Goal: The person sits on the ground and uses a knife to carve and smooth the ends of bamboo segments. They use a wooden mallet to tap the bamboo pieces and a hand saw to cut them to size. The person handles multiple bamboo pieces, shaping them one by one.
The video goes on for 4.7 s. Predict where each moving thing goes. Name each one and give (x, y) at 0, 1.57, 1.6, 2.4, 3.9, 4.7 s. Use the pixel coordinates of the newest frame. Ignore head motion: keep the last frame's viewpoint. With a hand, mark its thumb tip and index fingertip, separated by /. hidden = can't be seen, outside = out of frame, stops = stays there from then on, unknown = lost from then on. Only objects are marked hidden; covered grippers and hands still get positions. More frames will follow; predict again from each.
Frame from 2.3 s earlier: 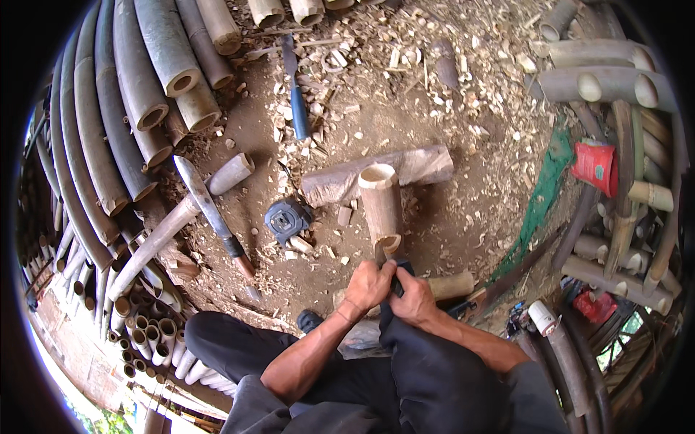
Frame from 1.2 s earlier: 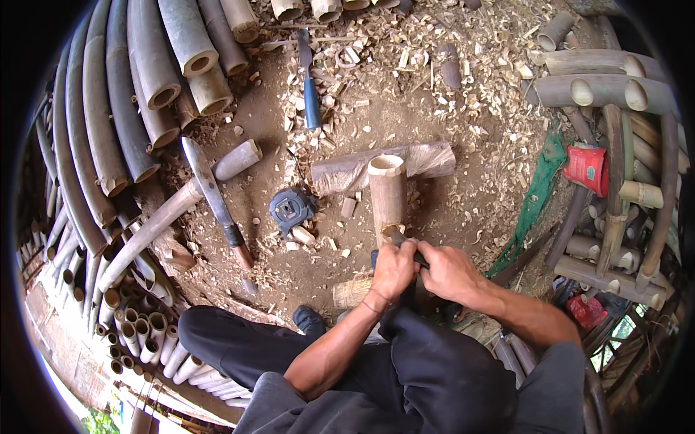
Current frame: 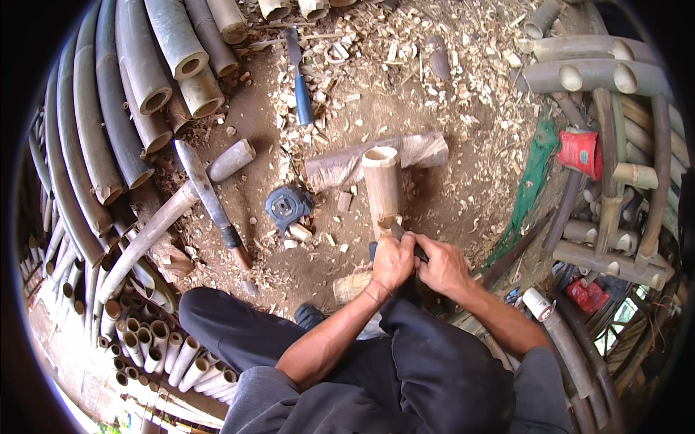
curved carving knife with dark handle: (419, 252) (356, 250) (355, 256) (366, 247) (377, 276) (396, 278)
left hand: (408, 233)/(412, 256) (343, 261)/(336, 249) (342, 271)/(334, 259) (346, 253)/(345, 244) (356, 291)/(355, 276) (398, 302)/(386, 280)
right hand: (415, 261)/(414, 239) (385, 227)/(371, 235) (376, 234)/(362, 244) (386, 229)/(371, 233) (391, 257)/(378, 261) (394, 258)/(394, 262)

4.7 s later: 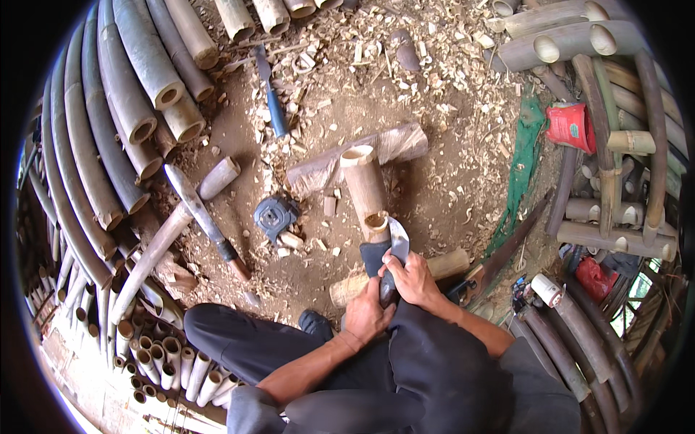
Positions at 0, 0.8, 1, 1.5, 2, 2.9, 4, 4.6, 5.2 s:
curved carving knife with dark handle: (390, 277) (343, 204) (360, 278) (500, 269) (426, 273) (420, 250) (414, 212) (389, 270) (424, 263)
left hand: (394, 301)/(381, 280) (355, 222)/(347, 222) (357, 292)/(338, 279) (389, 233)/(367, 219) (386, 251)/(356, 231) (388, 232)/(400, 233) (369, 226)/(395, 218) (387, 256)/(384, 264) (392, 247)/(410, 246)
right hand: (384, 257)/(386, 260) (389, 214)/(373, 218) (378, 256)/(366, 251) (500, 248)/(494, 225) (420, 276)/(416, 256) (406, 254)/(401, 238) (392, 245)/(395, 244) (385, 274)/(389, 258) (415, 275)/(405, 253)

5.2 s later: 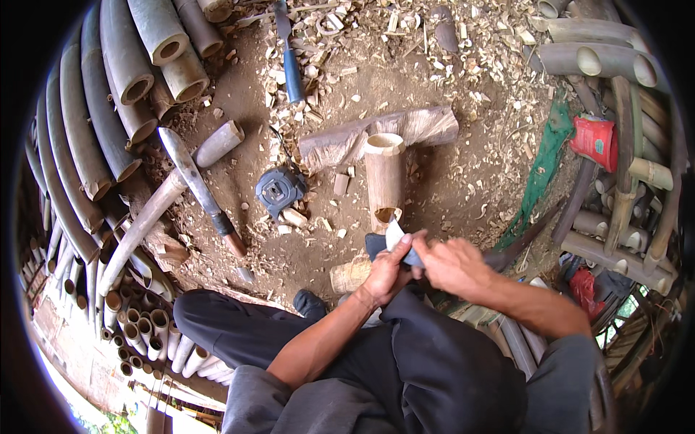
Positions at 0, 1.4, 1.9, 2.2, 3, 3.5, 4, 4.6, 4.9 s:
curved carving knife with dark handle: (437, 257) (443, 256) (443, 254) (396, 260) (435, 198) (440, 237) (423, 246) (340, 250) (341, 257)
left hand: (404, 237)/(423, 237) (406, 236)/(427, 234) (411, 231)/(433, 233) (392, 234)/(388, 259) (387, 215)/(401, 237) (395, 221)/(412, 239) (423, 310)/(409, 261) (324, 268)/(316, 251) (331, 273)/(324, 256)
right hand: (426, 269)/(418, 245) (426, 266)/(424, 239) (432, 262)/(432, 235) (390, 269)/(395, 250) (412, 231)/(417, 226) (420, 245)/(421, 232) (409, 238)/(412, 242) (367, 225)/(345, 236) (363, 231)/(346, 243)

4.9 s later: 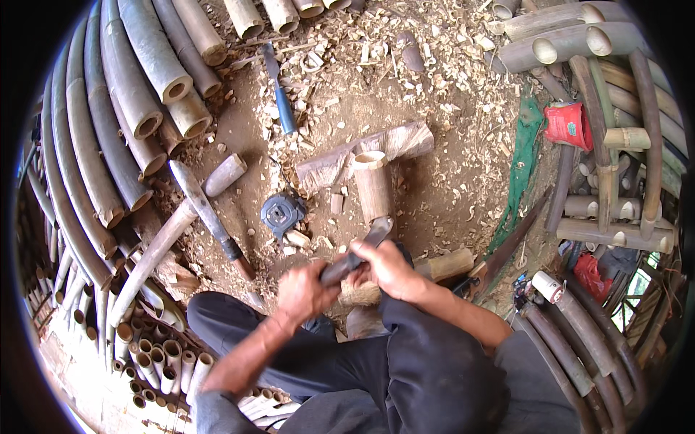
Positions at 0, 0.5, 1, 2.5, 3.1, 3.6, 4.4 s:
curved carving knife with dark handle: (342, 267) (356, 233) (336, 267) (339, 258) (369, 274) (385, 280) (395, 276)
left hand: (335, 283)/(327, 268) (364, 238)/(358, 238) (322, 282)/(321, 267) (317, 266)/(320, 258) (356, 288)/(353, 277) (372, 306)/(366, 288) (402, 299)/(389, 279)
right hand: (359, 241)/(345, 254) (395, 222)/(382, 227) (365, 252)/(357, 258) (366, 251)/(350, 251) (379, 251)/(372, 264) (384, 264)/(379, 266) (389, 257)/(389, 261)

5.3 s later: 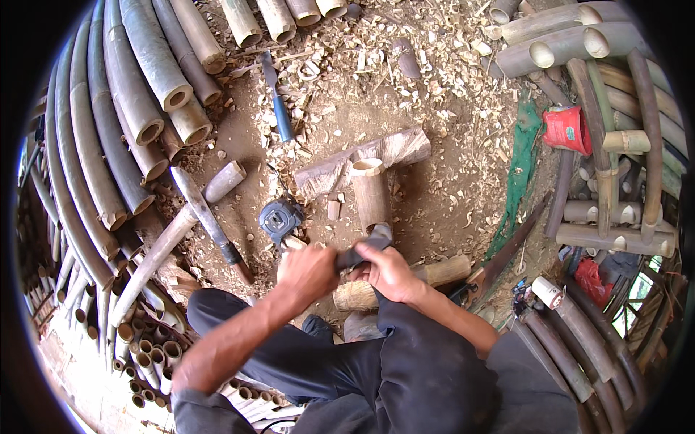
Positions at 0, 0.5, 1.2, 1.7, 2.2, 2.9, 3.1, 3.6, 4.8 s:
curved carving knife with dark handle: (346, 258) (347, 218) (371, 282) (352, 271) (343, 203) (437, 248) (434, 229) (390, 269) (436, 241)
left hand: (340, 264)/(329, 265) (365, 235)/(358, 230) (371, 296)/(364, 287) (357, 283)/(348, 274) (357, 226)/(348, 226) (405, 245)/(432, 252) (400, 238)/(416, 245) (385, 259)/(382, 268) (399, 241)/(419, 239)
right hand: (366, 244)/(352, 248) (392, 229)/(376, 228) (373, 264)/(376, 272) (354, 261)/(353, 262) (390, 224)/(375, 228) (436, 258)/(427, 241) (429, 248)/(427, 242) (380, 276)/(383, 263) (426, 257)/(428, 250)

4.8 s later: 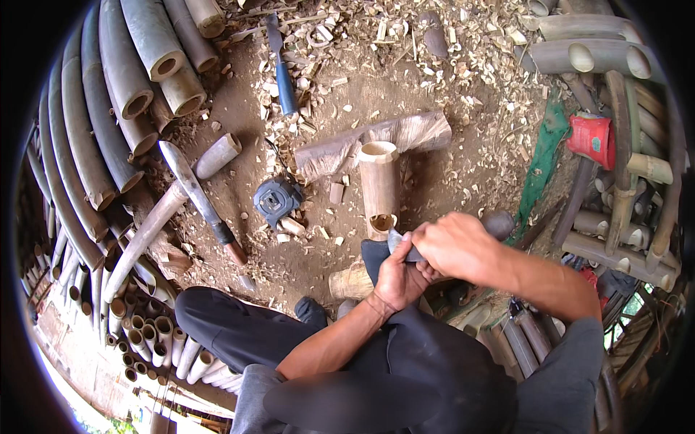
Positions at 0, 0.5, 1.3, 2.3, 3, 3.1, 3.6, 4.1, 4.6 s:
short bamboo segment: (380, 188) (380, 188) (380, 188) (380, 188) (380, 188) (380, 188) (380, 188) (397, 184) (479, 193)
curved carving knife with dark handle: (445, 239) (392, 263) (393, 278) (401, 265) (417, 191) (417, 236) (485, 177) (480, 199) hidden
machete with wooden handle: (201, 202) (201, 202) (201, 202) (201, 202) (201, 202) (201, 202) (227, 232) (212, 292) (212, 292)
long curved bamboo pole: (162, 212) (162, 212) (162, 212) (162, 212) (162, 212) (162, 212) (162, 212) (154, 220) (180, 222)
left hand: (405, 234)/(426, 234) (385, 240)/(382, 259) (392, 251)/(398, 258) (401, 236)/(395, 261) (358, 218)/(390, 238) (318, 222)/(317, 225) (247, 258)/(235, 248) (178, 205)/(157, 194) (194, 216)/(186, 201)
right hand: (433, 256)/(435, 248) (378, 273)/(382, 264) (390, 286)/(391, 262) (401, 269)/(402, 249) (405, 210)/(407, 209) (427, 231)/(421, 225) (477, 178)/(495, 158) (399, 193)/(424, 156) (466, 187)/(493, 159)

